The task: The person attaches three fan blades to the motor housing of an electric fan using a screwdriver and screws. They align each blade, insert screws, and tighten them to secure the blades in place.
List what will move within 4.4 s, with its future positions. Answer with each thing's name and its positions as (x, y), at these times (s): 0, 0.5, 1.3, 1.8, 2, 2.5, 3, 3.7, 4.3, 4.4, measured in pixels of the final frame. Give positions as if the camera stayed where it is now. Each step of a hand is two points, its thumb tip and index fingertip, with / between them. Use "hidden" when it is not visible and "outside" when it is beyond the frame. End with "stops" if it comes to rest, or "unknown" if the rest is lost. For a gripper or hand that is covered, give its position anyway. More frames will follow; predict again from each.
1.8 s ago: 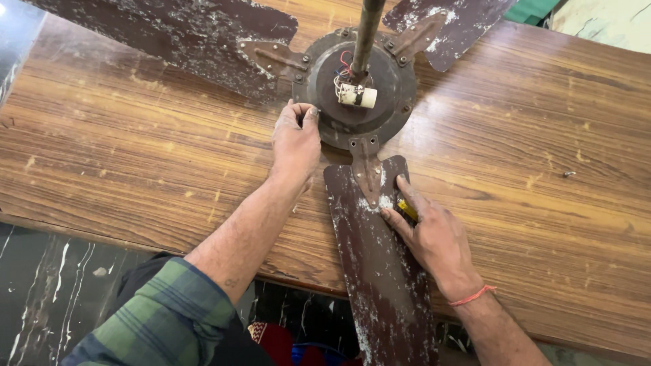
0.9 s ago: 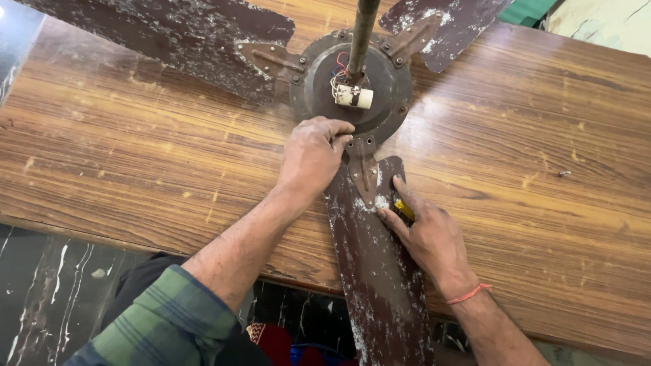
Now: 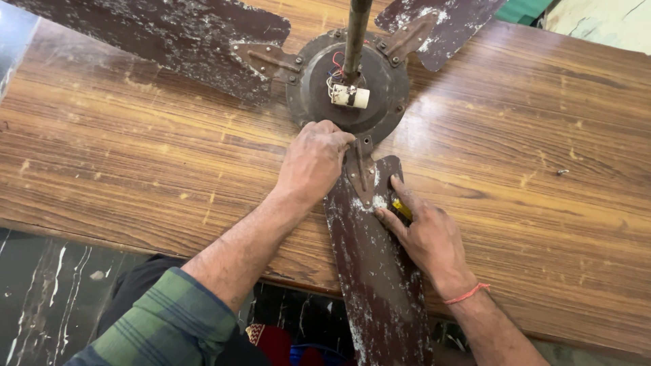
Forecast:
left hand: (344, 143)/(350, 137) (347, 143)/(352, 137) (352, 145)/(353, 138) (349, 145)/(352, 140) (349, 146)/(352, 140) (350, 144)/(350, 140) (351, 153)/(350, 142) (354, 150)/(348, 145) stops

